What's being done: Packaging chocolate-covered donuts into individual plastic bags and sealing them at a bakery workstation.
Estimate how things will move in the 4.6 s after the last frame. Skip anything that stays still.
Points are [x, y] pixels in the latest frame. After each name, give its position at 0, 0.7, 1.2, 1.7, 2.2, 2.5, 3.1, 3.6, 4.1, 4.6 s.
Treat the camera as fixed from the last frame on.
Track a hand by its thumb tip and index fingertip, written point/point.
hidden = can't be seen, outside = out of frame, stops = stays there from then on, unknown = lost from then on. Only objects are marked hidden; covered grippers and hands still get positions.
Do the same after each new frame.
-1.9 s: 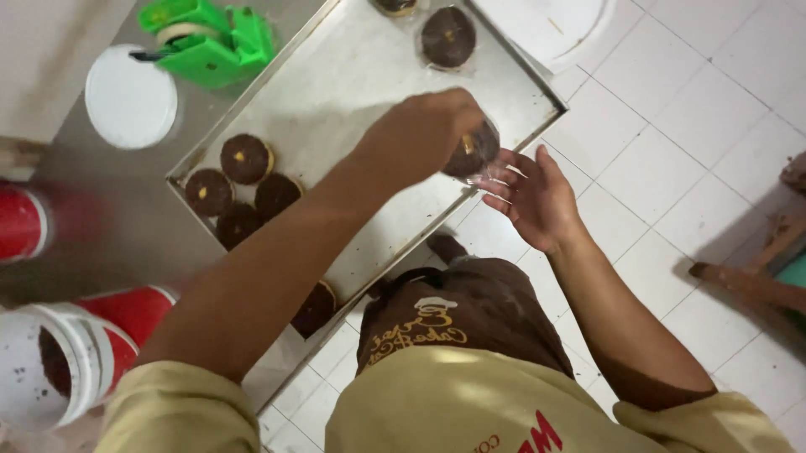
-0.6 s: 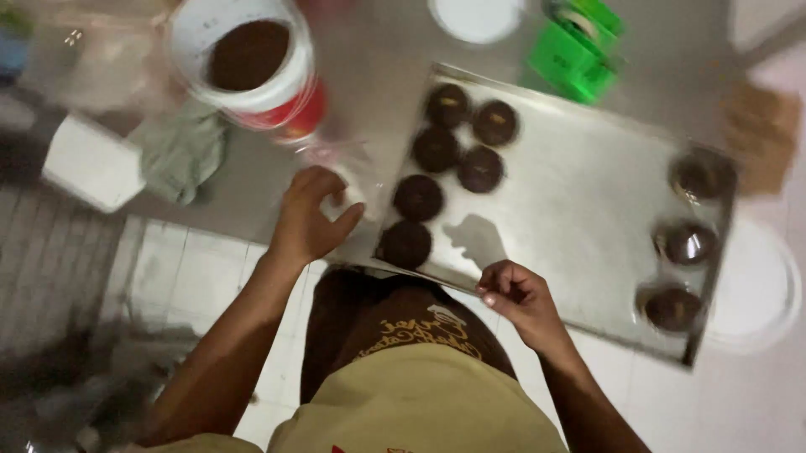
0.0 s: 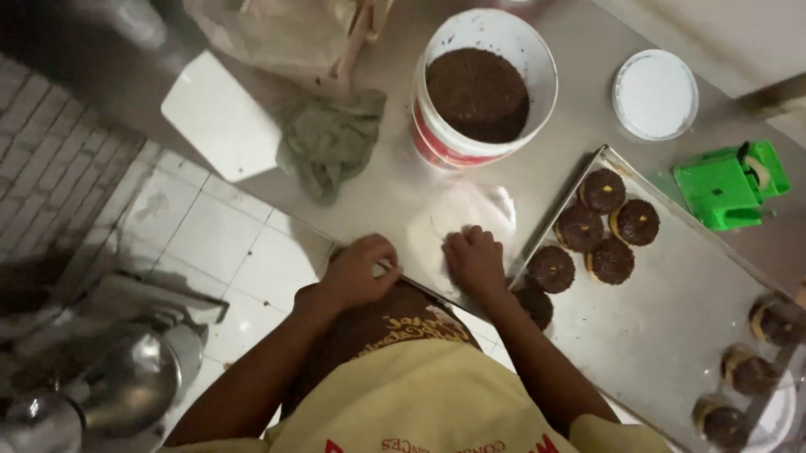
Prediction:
clear plastic bag: [456, 233] [517, 250] [471, 206] [458, 173] [472, 211] [471, 213] [532, 222] [530, 229] [536, 228] [523, 212]
left hand: [397, 268]/[391, 262] [455, 205]/[488, 210] [438, 208]/[466, 183] [418, 158]/[427, 137] [430, 191]/[446, 168] [434, 195]/[455, 163] [413, 179]/[425, 157] [429, 170]/[439, 161] [435, 181]/[442, 174] [437, 116]/[482, 154]
right hand: [442, 250]/[453, 242] [518, 270]/[493, 265] [490, 228]/[500, 226] [478, 203]/[499, 212] [471, 241]/[479, 213] [443, 246]/[490, 206] [496, 286]/[615, 216] [496, 289]/[611, 217] [497, 289]/[620, 218] [474, 263]/[604, 214]

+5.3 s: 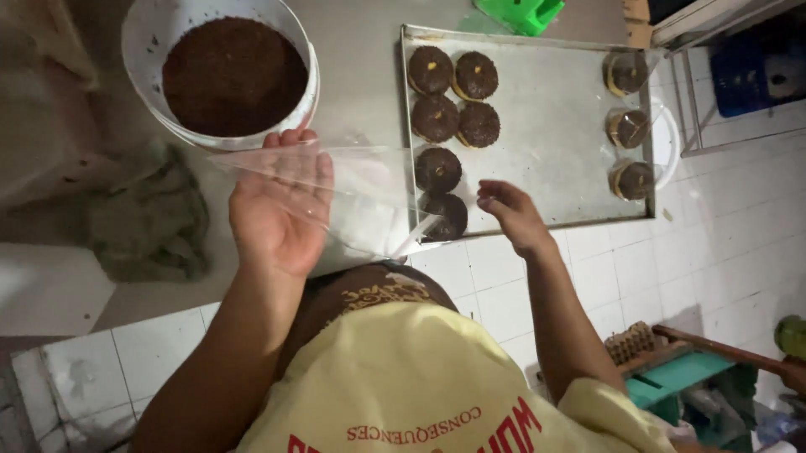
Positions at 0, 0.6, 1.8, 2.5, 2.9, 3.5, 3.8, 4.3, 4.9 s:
chocolate sprinkle donut: [443, 216] [442, 219] [438, 219] [385, 201] [361, 191] [353, 178] [406, 249] [401, 223] [426, 218]
clear plastic bag: [343, 189] [350, 205] [369, 194] [379, 200] [364, 195] [369, 172] [411, 234] [408, 211] [435, 205]
left hand: [254, 154]/[277, 138] [288, 182]/[303, 171] [280, 172]/[303, 162] [289, 188]/[340, 162] [288, 180]/[352, 151] [237, 209]/[316, 129] [327, 184]/[395, 226] [357, 191]/[390, 184] [397, 188]/[412, 177]
right hand: [478, 203]/[481, 184] [454, 224]/[457, 202] [462, 224]/[448, 195] [449, 213]/[430, 198] [466, 197]/[421, 197] [446, 174]/[434, 176] [468, 180]/[456, 176] [484, 177]/[442, 167] [465, 176]/[420, 179]

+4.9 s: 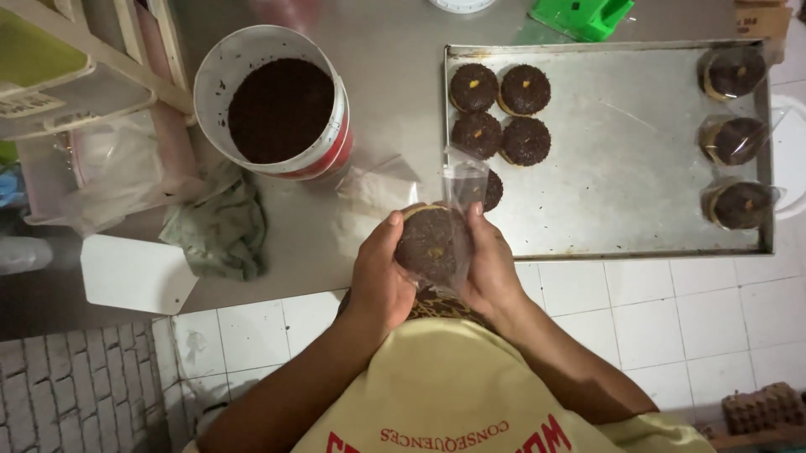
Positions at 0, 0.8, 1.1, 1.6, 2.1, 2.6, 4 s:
chocolate sprinkle donut: [432, 243] [422, 241] [419, 245] [406, 242] [414, 256] [425, 284] [426, 240]
clear plastic bag: [441, 230] [427, 230] [424, 236] [407, 239] [417, 250] [427, 274] [428, 238]
left hand: [399, 214]/[424, 201] [385, 239]/[371, 195] [404, 238]/[408, 218] [410, 247]/[402, 213] [412, 249]/[412, 214] [412, 242]/[423, 237] [393, 227]/[412, 214]
right hand: [469, 202]/[429, 204] [471, 199]/[429, 198] [460, 200]/[424, 206] [440, 249]/[421, 188] [458, 239]/[425, 214] [430, 239]/[423, 232] outside

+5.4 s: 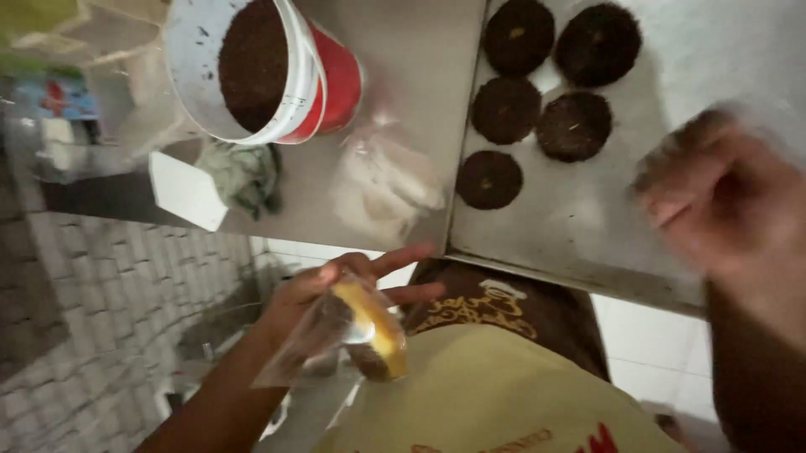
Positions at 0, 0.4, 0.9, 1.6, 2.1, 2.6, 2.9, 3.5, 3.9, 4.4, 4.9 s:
chocolate sprinkle donut: [369, 330] [427, 344] [433, 339] [474, 253] [578, 233] [747, 176] outside outside stops
clear plastic bag: [343, 333] [397, 341] [395, 335] [461, 252] [580, 231] [747, 176] outside outside stops
left hand: [336, 273]/[367, 285] [450, 295]/[465, 318] [473, 298]/[480, 320] [466, 215]/[521, 220] [561, 192]/[589, 210] [407, 213]/[425, 208] [370, 239]/[381, 236] [371, 242]/[363, 253] [372, 233]/[362, 237] [251, 219]/[239, 208] [234, 202]/[212, 183]
right hand: [714, 131]/[727, 160] [472, 310]/[478, 326] [455, 354]/[476, 362] [601, 258]/[560, 259] [612, 267]/[614, 217] [800, 169]/[793, 140] outside [661, 211]/[694, 233] [408, 247]/[417, 251] [313, 229]/[320, 214] [296, 218]/[312, 204]

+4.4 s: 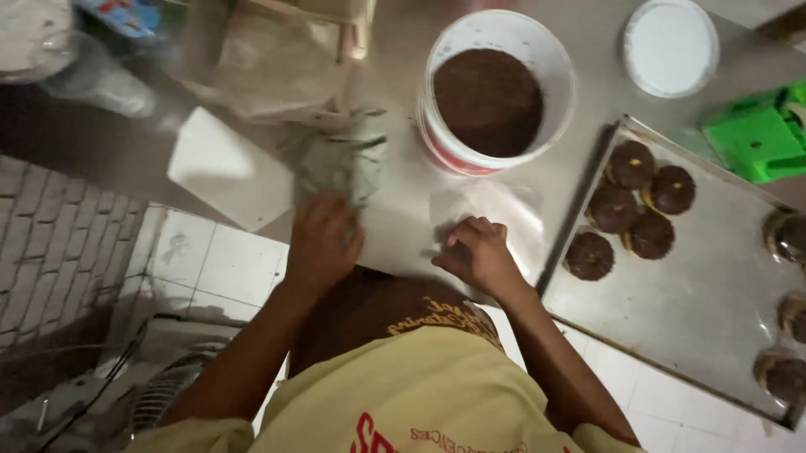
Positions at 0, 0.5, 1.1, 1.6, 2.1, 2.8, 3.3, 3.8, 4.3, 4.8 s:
clear plastic bag: hidden hidden [462, 247] [462, 247] [449, 258] [442, 254] [440, 246] [443, 251] [538, 199] [479, 209]
left hand: [366, 231]/[356, 215] [350, 206]/[340, 178] [415, 198]/[430, 215] [457, 251]/[466, 246] [432, 271]/[439, 269] [422, 253]/[428, 244] [431, 252]/[439, 233] [435, 258]/[457, 224] [369, 126]/[419, 127] [403, 151]/[412, 154]
right hand: [435, 259]/[451, 246] [421, 243]/[441, 234] [456, 248]/[469, 249] [471, 259]/[502, 212] [452, 272]/[460, 236] [455, 264]/[462, 260] [453, 253]/[439, 244] [445, 255]/[438, 244] [496, 268]/[617, 215] [457, 267]/[553, 199]

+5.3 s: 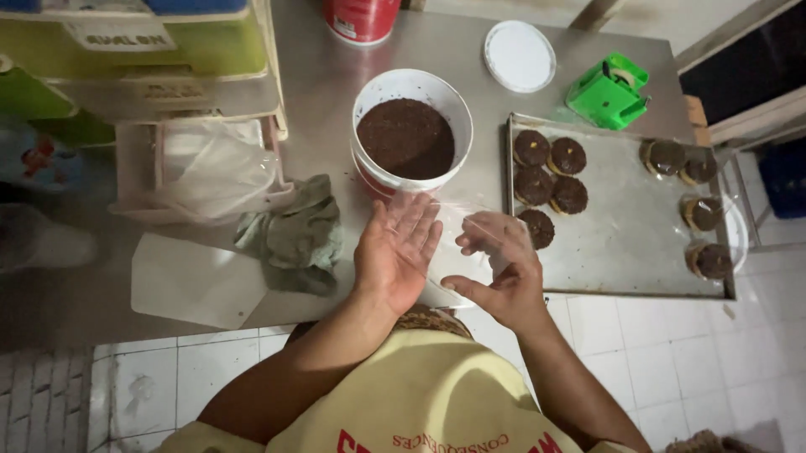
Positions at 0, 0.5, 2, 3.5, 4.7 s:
chocolate sprinkle donut: [535, 229] [535, 229] [564, 242] [503, 203] [557, 265]
clear plastic bag: [460, 239] [423, 212] [474, 218] [526, 200] [550, 257]
left hand: [377, 198]/[408, 194] [358, 184]/[379, 177] [411, 181]/[433, 181] [413, 201]/[470, 159] [527, 228]/[545, 222]
right hand: [442, 283]/[470, 222] [563, 238]/[573, 223] [585, 246]/[565, 227] [575, 215]/[576, 214] [601, 240]/[576, 246]

